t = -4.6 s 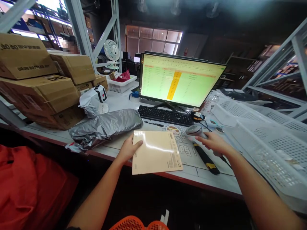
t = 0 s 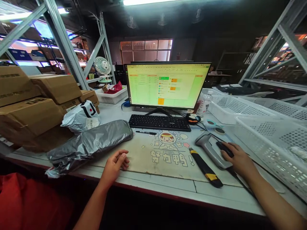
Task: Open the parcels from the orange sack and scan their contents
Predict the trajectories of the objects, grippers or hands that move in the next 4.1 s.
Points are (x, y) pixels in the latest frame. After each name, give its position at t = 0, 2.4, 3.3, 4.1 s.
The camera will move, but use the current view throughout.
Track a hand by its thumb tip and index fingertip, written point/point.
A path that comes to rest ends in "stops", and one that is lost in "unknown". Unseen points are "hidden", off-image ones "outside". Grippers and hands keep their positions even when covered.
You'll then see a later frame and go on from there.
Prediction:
grey barcode scanner: (209, 146) (212, 144) (200, 140) (202, 150)
grey plastic mailer bag: (91, 144) (131, 150) hidden (127, 169)
left hand: (127, 153)/(128, 153) (109, 138)/(100, 156) unknown
right hand: (222, 149)/(221, 142) (205, 146)/(211, 152) (197, 145)/(202, 143) (175, 129)/(175, 127)

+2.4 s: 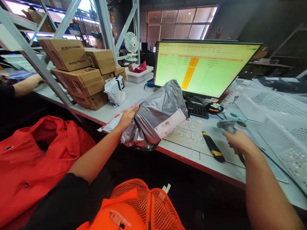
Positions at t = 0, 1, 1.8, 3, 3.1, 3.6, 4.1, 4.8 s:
grey barcode scanner: (229, 128) (218, 124) (217, 133) stops
grey plastic mailer bag: (157, 116) hidden (149, 132) (163, 131) (163, 131) (164, 130) (164, 131) (154, 137)
pale blue beauty box: hidden hidden hidden hidden hidden hidden (172, 132) (158, 132)
black and yellow utility knife: (213, 147) (213, 147) hidden (159, 115) (158, 116) (213, 150) (210, 148) (207, 146)
right hand: (221, 131)/(226, 137) (213, 129)/(219, 129) (194, 114)/(194, 113) (163, 115)/(158, 114) (159, 116)/(155, 116) (214, 151)/(207, 145) (187, 126)/(185, 120) (153, 114)/(157, 118)

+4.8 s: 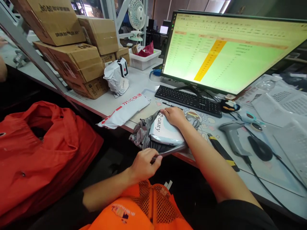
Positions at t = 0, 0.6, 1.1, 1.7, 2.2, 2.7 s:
grey barcode scanner: (234, 135) (234, 135) (234, 135) (235, 135) (237, 123) (219, 134)
grey plastic mailer bag: (161, 135) (175, 172) hidden hidden hidden hidden
pale blue beauty box: (166, 130) (163, 203) (166, 145) (178, 131) stops
left hand: (160, 153)/(158, 159) (159, 205)/(160, 162) (142, 140)/(146, 124) (176, 156)/(191, 149) (165, 145)/(167, 122) (165, 149)/(167, 124)
right hand: (161, 109)/(164, 114) (171, 164)/(176, 178) unknown

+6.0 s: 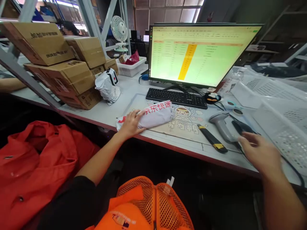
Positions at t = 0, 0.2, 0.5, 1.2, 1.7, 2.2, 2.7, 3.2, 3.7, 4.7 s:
grey barcode scanner: (222, 125) (219, 122) (220, 120) (183, 109) (219, 116) (219, 121) stops
black and yellow utility knife: (212, 139) (212, 139) (212, 139) (212, 139) (212, 139) (212, 139) (213, 141) (172, 128) (209, 125) (212, 135)
white mailer with red lettering: (148, 116) (157, 120) (159, 124) (160, 124) (160, 122) (151, 105) (156, 112) (160, 114) (159, 116) (161, 121)
left hand: (143, 127)/(144, 111) (153, 129)/(159, 124) (164, 141)/(166, 138) (166, 142)/(167, 130) (159, 131)/(159, 118) (147, 115)/(147, 115) (145, 112)/(147, 120) (149, 112)/(148, 119) (149, 114)/(147, 121) (158, 118)/(157, 119)
right hand: (238, 138)/(238, 134) (216, 127)/(224, 123) (216, 126)/(224, 124) (183, 115)/(184, 115) (216, 117)/(221, 116) (193, 107)/(192, 104) (198, 121)/(200, 117) (175, 131)/(168, 125) (207, 126)/(206, 121) (161, 128)/(162, 124)

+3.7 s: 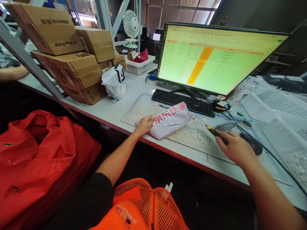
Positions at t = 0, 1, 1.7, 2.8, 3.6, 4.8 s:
black and yellow utility knife: (218, 135) (220, 147) (220, 147) (220, 147) (215, 143) (212, 139)
white mailer with red lettering: (167, 121) (166, 126) (165, 126) (164, 127) (167, 131) (167, 132)
left hand: (154, 116)/(152, 124) (163, 121)/(162, 122) (162, 119)/(161, 122) (165, 121)/(162, 123) (168, 121)/(165, 120) (166, 129)/(166, 120)
right hand: (215, 137)/(214, 130) (166, 133)/(166, 129) (174, 130)/(170, 127) (171, 130)/(168, 132) (214, 143)/(219, 140) (212, 142)/(212, 136)

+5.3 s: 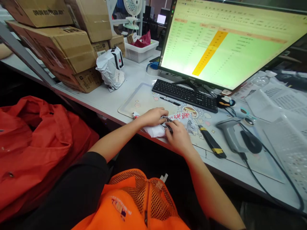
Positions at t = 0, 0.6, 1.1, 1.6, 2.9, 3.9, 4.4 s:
white mailer with red lettering: (163, 125) (164, 125) (164, 126) (166, 125) (162, 122) (165, 122) (137, 107)
round white container: hidden hidden hidden hidden hidden (167, 130) (200, 134)
left hand: (165, 120)/(166, 119) (164, 118)/(166, 118) (167, 121)/(168, 118) (168, 121)/(168, 120) (163, 117)/(165, 114) (165, 123)/(166, 121) (137, 107)/(139, 102)
right hand: (167, 128)/(165, 125) (166, 128)/(166, 131) (168, 131)/(167, 126) (168, 127)/(165, 128) (169, 132)/(166, 130) (167, 135)/(167, 130) (198, 141)/(206, 137)

